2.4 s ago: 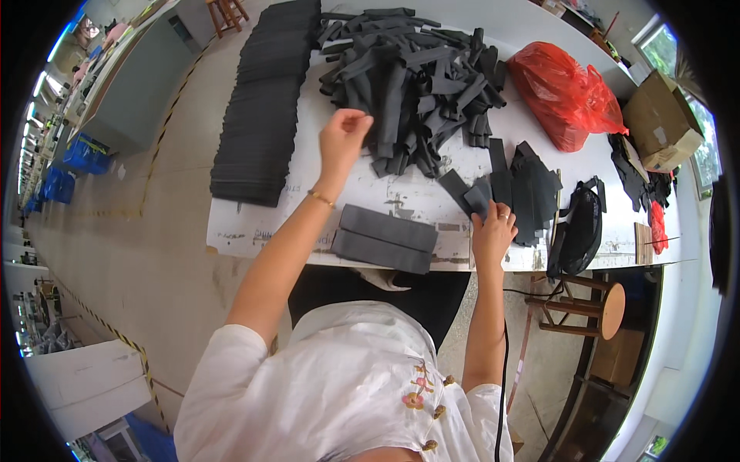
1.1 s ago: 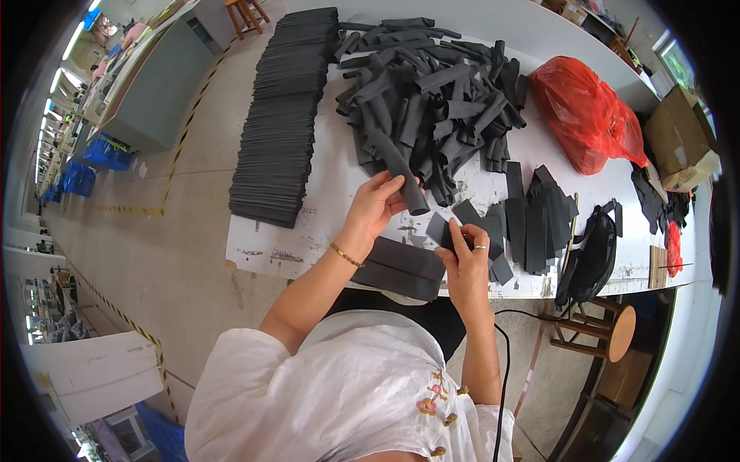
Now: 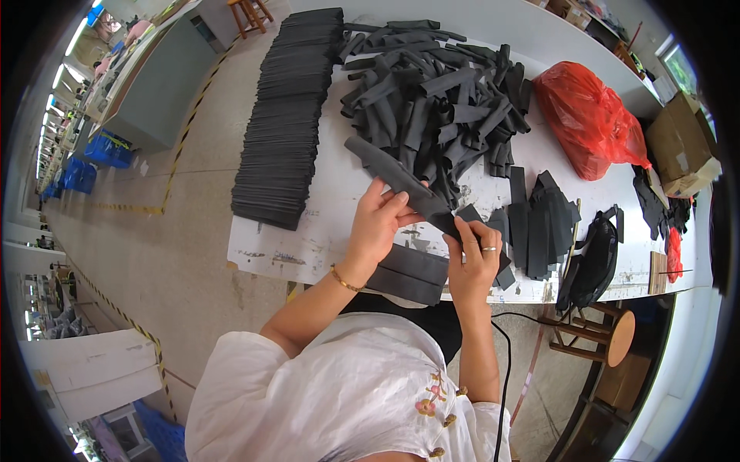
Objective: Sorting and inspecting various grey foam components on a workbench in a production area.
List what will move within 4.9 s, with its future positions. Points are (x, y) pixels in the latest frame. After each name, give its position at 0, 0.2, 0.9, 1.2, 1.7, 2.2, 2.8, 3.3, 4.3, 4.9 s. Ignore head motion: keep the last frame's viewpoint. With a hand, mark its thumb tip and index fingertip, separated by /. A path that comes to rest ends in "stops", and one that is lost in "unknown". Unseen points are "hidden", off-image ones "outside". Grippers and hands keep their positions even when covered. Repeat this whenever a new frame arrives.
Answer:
grey fabric sleeve: (399, 179) (402, 180) (397, 186) (386, 182) (361, 186) (371, 191) (376, 190) (375, 191) (394, 206) (401, 250)
flat dark foam strip: (459, 233) (458, 234) (450, 233) (444, 234) (426, 235) hidden hidden hidden hidden hidden
left hand: (405, 192)/(405, 172) (404, 189)/(410, 175) (405, 197)/(411, 182) (400, 198)/(393, 173) (410, 196)/(420, 193) (422, 211)/(443, 208) (398, 184)/(419, 176) (403, 192)/(422, 184) (381, 182)/(400, 171) (371, 217)/(374, 212)
right hand: (451, 237)/(459, 220) (456, 239)/(460, 224) (451, 239)/(453, 225) (435, 239)/(448, 219) (432, 251)/(443, 237) (423, 246)/(428, 236) (431, 242)/(436, 239) (429, 237)/(433, 235) (434, 223)/(440, 218) (447, 252)/(447, 250)

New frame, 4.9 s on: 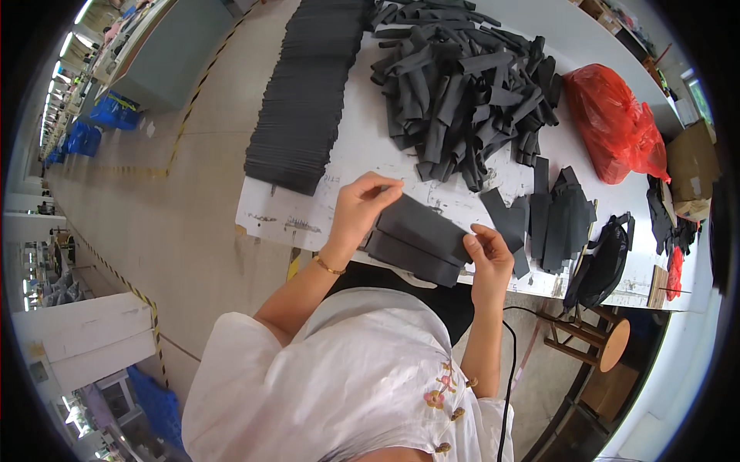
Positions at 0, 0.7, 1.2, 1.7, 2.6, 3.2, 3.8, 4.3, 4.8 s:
grey fabric sleeve: hidden (415, 100) (412, 127) (406, 136) (415, 157) (403, 154) (406, 161) (413, 167) (409, 173)
flat dark foam strip: (496, 210) (498, 210) (503, 230) (472, 223) (469, 205) (443, 223) hidden hidden hidden
left hand: (398, 190)/(402, 186) (434, 135)/(420, 128) (407, 147)/(414, 145) (417, 147)/(429, 144) (430, 167)/(435, 163) (446, 183)/(461, 186) (440, 184)/(459, 190) (434, 161)/(452, 162) (436, 173)/(453, 170)
right hand: (471, 235)/(471, 233) (505, 228)/(515, 221) (511, 222)/(516, 220) (460, 236)/(484, 235) (471, 216)/(476, 207) (437, 228)/(446, 215) (445, 229)/(451, 222) (460, 225)/(462, 225) (458, 222)/(461, 222)

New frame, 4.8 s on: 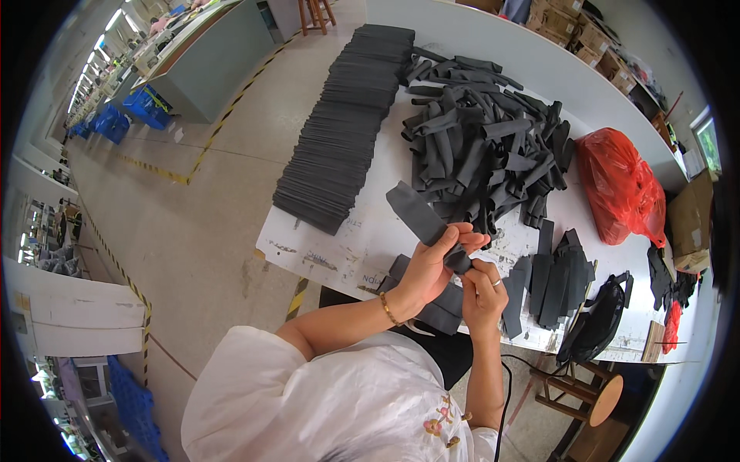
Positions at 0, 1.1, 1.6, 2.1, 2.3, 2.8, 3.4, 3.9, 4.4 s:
grey fabric sleeve: (428, 225) (460, 246) (431, 289) (424, 301) (438, 313) stops
grey fabric sleeve: hidden hidden hidden hidden hidden hidden (453, 193) (459, 216) (460, 225)
flat dark foam strip: (511, 311) (511, 311) (511, 311) (511, 311) (504, 295) (517, 288) (508, 282) (519, 279) (525, 286)
left hand: (452, 227)/(468, 226) (422, 211)/(429, 215) (401, 252)/(406, 258) (391, 278)/(384, 270) (406, 229)/(402, 223) (444, 145)/(432, 147) (452, 198)/(460, 202) (462, 221)/(471, 216) (467, 241)/(475, 226)
right hand: (466, 274)/(469, 273) (479, 277)/(483, 279) (465, 307)/(469, 307) (454, 317)/(468, 321) (496, 305)/(511, 302) (505, 309)/(508, 307) (477, 294)/(494, 287) (487, 285)/(497, 272) (486, 279)/(501, 263)

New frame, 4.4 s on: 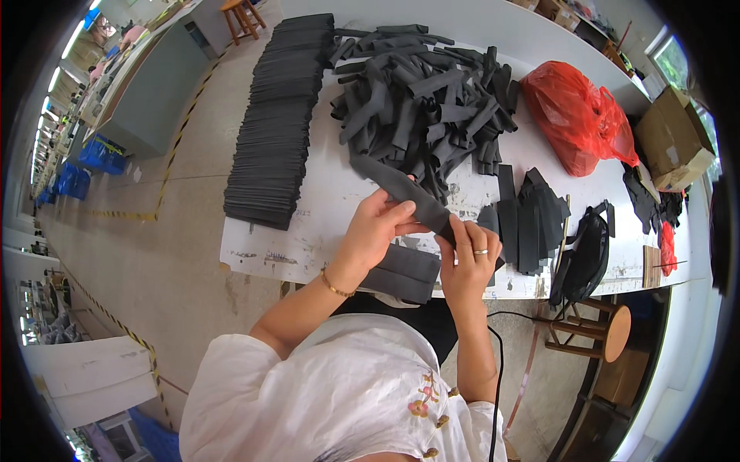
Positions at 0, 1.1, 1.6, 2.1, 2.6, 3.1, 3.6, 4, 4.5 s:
grey fabric sleeve: (401, 188) (367, 191) (376, 197) (378, 198) (380, 200) (412, 210) (410, 210) (405, 228) (409, 228)
left hand: (412, 203)/(419, 186) (408, 201)/(423, 196) (401, 193)/(421, 191) (406, 198)/(424, 194) (395, 188)/(419, 178) (372, 193)/(356, 177) (344, 180)/(335, 154) (399, 221)/(402, 211) (398, 208)/(400, 206)
right hand: (443, 238)/(452, 217) (422, 248)/(426, 239) (427, 246)/(432, 245) (425, 237)/(430, 236) (440, 226)/(443, 231) (459, 236)/(462, 236) (454, 236)/(456, 235) (425, 222)/(430, 199) (437, 212)/(438, 201)

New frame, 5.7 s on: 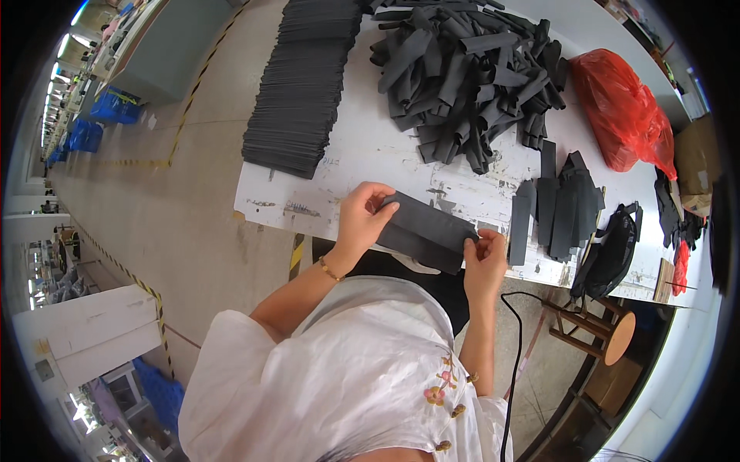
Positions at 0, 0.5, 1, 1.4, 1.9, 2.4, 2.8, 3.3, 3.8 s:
grey fabric sleeve: hidden hidden (393, 72) (438, 131) (456, 163) (424, 129) (415, 140) (419, 141) (424, 148)
flat dark foam strip: (519, 230) (519, 219) (514, 223) (523, 222) (485, 212) (507, 213) (494, 211) (481, 206) (490, 201)
left hand: (395, 207)/(391, 194) (394, 64)/(385, 60) (384, 72)/(388, 78) (436, 133)/(445, 123) (433, 174)/(433, 171) (437, 145)/(445, 146) (424, 148)/(436, 137) (420, 144)/(437, 133) (425, 154)/(444, 140)
right hand: (468, 240)/(478, 234) (509, 234)/(525, 232) (523, 232)/(530, 230) (498, 211)/(523, 196) (467, 210)/(471, 179) (469, 201)/(482, 204) (471, 194)/(474, 190) (472, 221)/(491, 193) (485, 206)/(496, 192)

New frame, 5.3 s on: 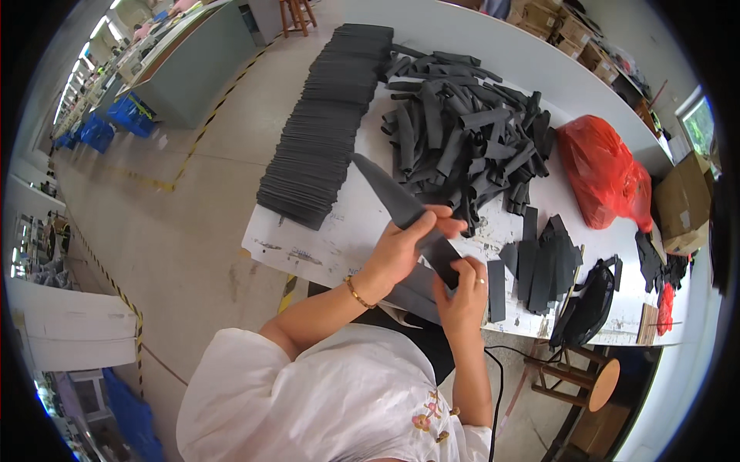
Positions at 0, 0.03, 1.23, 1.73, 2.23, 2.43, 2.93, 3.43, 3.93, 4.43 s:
grey fabric sleeve: (395, 198) (397, 201) (414, 211) (416, 211) (411, 211) (413, 214) (431, 238) (413, 285) (406, 297) (406, 297)
grey fabric sleeve: hidden hidden hidden hidden hidden hidden hidden hidden (399, 131) (391, 166)
flat dark foam strip: (497, 290) (497, 290) (497, 290) (497, 290) (497, 290) (497, 290) (497, 290) (497, 290) (490, 277) (493, 283)
left hand: (438, 221)/(454, 220) (436, 218)/(451, 217) (443, 222)/(460, 222) (439, 211)/(456, 212) (435, 214)/(456, 214) (418, 196)/(439, 192) (409, 202)/(419, 198) (397, 253)/(395, 247) (404, 139)/(395, 140) (392, 172)/(397, 174)
right hand: (442, 276)/(454, 265) (444, 279)/(457, 269) (448, 261)/(454, 257) (449, 266)/(454, 263) (442, 260)/(452, 257) (454, 259)/(460, 263) (475, 259)/(475, 266) (450, 288)/(456, 294) (484, 293)/(493, 288) (495, 292)/(503, 288)

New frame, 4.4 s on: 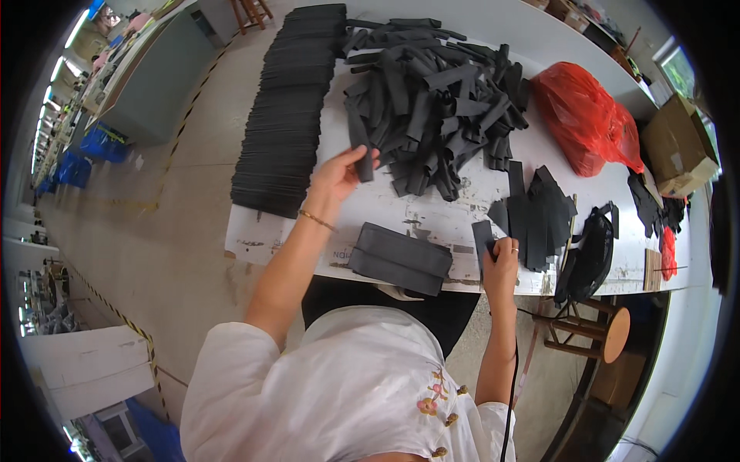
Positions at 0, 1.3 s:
grey fabric sleeve: (360, 141) (372, 168)
flat dark foam strip: (484, 245) (430, 221)
left hand: (361, 147)/(367, 148) (414, 182)/(421, 175)
right hand: (488, 253)/(496, 249) (416, 228)/(439, 201)

